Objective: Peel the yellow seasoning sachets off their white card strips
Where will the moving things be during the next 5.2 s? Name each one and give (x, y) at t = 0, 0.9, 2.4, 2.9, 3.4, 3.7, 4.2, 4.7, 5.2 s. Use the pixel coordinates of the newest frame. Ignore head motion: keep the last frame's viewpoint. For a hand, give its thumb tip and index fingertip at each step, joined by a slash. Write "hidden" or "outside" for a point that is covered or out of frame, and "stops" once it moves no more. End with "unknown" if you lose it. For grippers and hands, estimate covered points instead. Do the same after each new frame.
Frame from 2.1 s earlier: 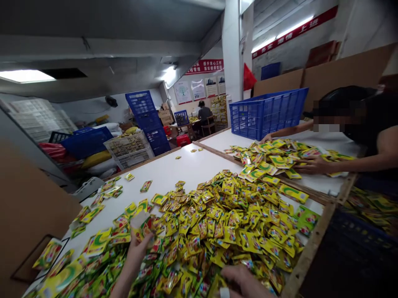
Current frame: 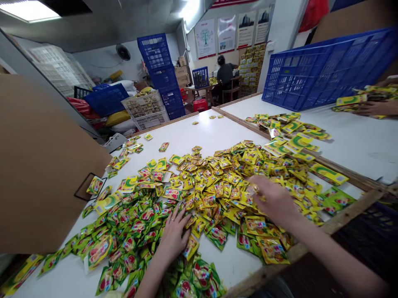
bunch of green and yellow sachets: hidden (202, 219) (201, 218) (211, 243) hidden hidden hidden hidden hidden
small yellow printed carton: hidden hidden (197, 250) (207, 252) (225, 282) (279, 156) hidden hidden hidden
bunch of yellow and green sachets: hidden hidden hidden hidden hidden hidden (177, 236) (196, 235) (226, 242)
left hand: (187, 228)/(193, 213) (196, 222)/(196, 215) (212, 250)/(206, 245) (226, 269)/(216, 257) outside/(240, 262) (205, 255)/(201, 229) (181, 242)/(183, 232) (198, 240)/(202, 228) (171, 169)/(170, 165)
right hand: (255, 194)/(246, 184) (210, 220)/(212, 222) (206, 225)/(200, 221) (226, 237)/(215, 244) (242, 295)/outside (281, 173)/(277, 165) (212, 226)/(204, 228) (204, 237)/(195, 221) (241, 244)/(226, 244)

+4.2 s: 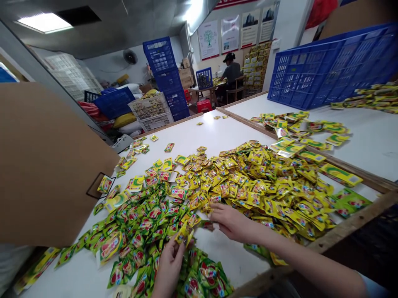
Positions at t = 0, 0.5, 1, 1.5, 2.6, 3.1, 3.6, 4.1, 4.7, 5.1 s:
bunch of yellow and green sachets: (184, 234) (203, 234) (232, 242) (229, 214) hidden hidden hidden hidden hidden hidden
small yellow printed carton: hidden hidden (168, 166) (191, 215) (229, 257) (330, 138) (362, 145) stops
bunch of yellow and green sachets: hidden hidden hidden hidden hidden hidden (199, 234) (205, 217) (208, 213) (211, 209)
left hand: (188, 241)/(190, 231) (205, 238)/(208, 227) (177, 169)/(176, 165) (198, 210)/(200, 205) (245, 284)/(226, 219) (184, 216)/(190, 206) (187, 227)/(192, 223) (201, 214)/(206, 215) (192, 149)/(189, 148) (191, 163)/(189, 164)
right hand: (218, 225)/(210, 227) (211, 236)/(202, 219) (248, 245)/(232, 244) (230, 213)/(227, 209) (245, 256)/(234, 262) (230, 236)/(223, 227) (213, 238)/(210, 232) (206, 220)/(202, 205) unknown

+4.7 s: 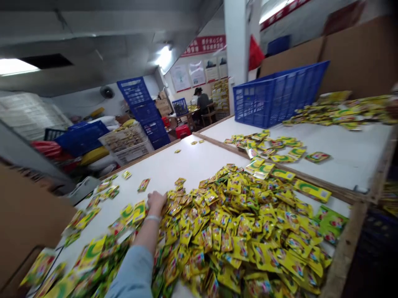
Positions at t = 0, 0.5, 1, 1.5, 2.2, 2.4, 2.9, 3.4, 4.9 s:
small yellow printed carton: hidden (152, 211) outside outside outside outside hidden hidden hidden
left hand: (167, 189)/(163, 187) (164, 211)/(163, 212) outside outside outside outside outside outside outside/(147, 292)

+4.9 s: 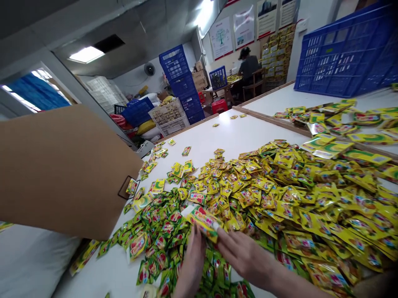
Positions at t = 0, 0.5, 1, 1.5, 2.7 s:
bunch of yellow and green sachets: hidden (219, 221) (229, 251) (229, 246) hidden
small yellow printed carton: (204, 222) (218, 250) (223, 265) (227, 262) hidden
left hand: (197, 221)/(201, 212) (243, 264)/(230, 262) (247, 287)/(235, 266) (247, 280)/(238, 268) (196, 235)/(195, 223)
right hand: (226, 249)/(215, 243) (228, 228)/(222, 223) (248, 252)/(221, 253) (245, 247)/(236, 252) (266, 182)/(256, 170)

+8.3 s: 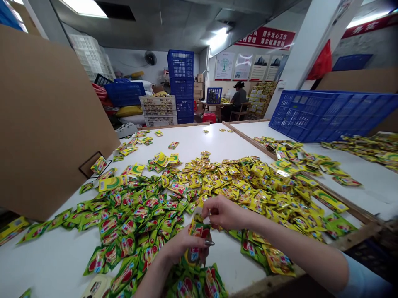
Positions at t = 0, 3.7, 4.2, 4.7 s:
right hand: (212, 218)/(206, 220) (327, 180)/(329, 179) unknown

